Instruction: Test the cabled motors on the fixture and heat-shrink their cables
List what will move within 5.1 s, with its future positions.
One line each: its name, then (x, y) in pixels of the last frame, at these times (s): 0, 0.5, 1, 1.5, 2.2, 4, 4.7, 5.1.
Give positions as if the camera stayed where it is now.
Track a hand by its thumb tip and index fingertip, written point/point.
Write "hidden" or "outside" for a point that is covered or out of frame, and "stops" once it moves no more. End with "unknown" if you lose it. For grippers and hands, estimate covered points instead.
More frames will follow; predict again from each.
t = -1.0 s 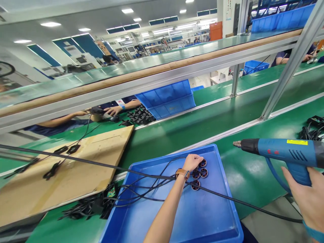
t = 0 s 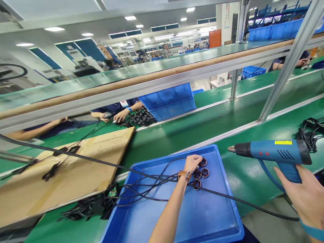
blue heat gun: (257, 149) (243, 149) (221, 147) (224, 145) (225, 145) (216, 152) stops
left hand: (203, 157)/(202, 160) (188, 172)/(190, 174) (167, 217)/(170, 223) (167, 219)/(169, 218) (167, 220)/(170, 219) (120, 228)/(113, 226) (118, 228)/(111, 229) (117, 229)/(111, 229)

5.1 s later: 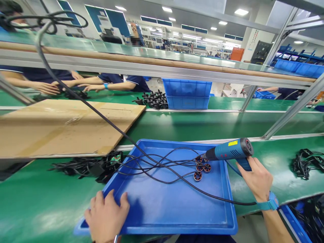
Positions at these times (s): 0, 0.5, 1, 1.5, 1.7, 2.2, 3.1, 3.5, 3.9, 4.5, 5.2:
blue heat gun: (230, 150) (230, 151) (229, 154) (230, 154) (231, 154) (241, 158) (242, 159) (241, 159) (240, 159) (230, 162) (232, 162)
right hand: (239, 161)/(245, 157) (239, 162)/(245, 158) (239, 165)/(245, 160) (239, 164)/(246, 160) (239, 165)/(246, 160) (251, 169)/(257, 165) (251, 171)/(258, 167) (250, 170)/(256, 166) (249, 170)/(255, 167) (240, 173)/(245, 168) (241, 173)/(246, 168)

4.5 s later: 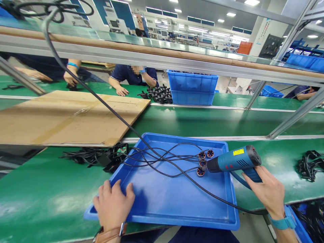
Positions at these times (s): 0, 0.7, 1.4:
blue heat gun: (235, 160) (237, 159) (244, 148)
right hand: (245, 172)/(250, 166) (246, 171)/(252, 166) (251, 160)/(258, 157)

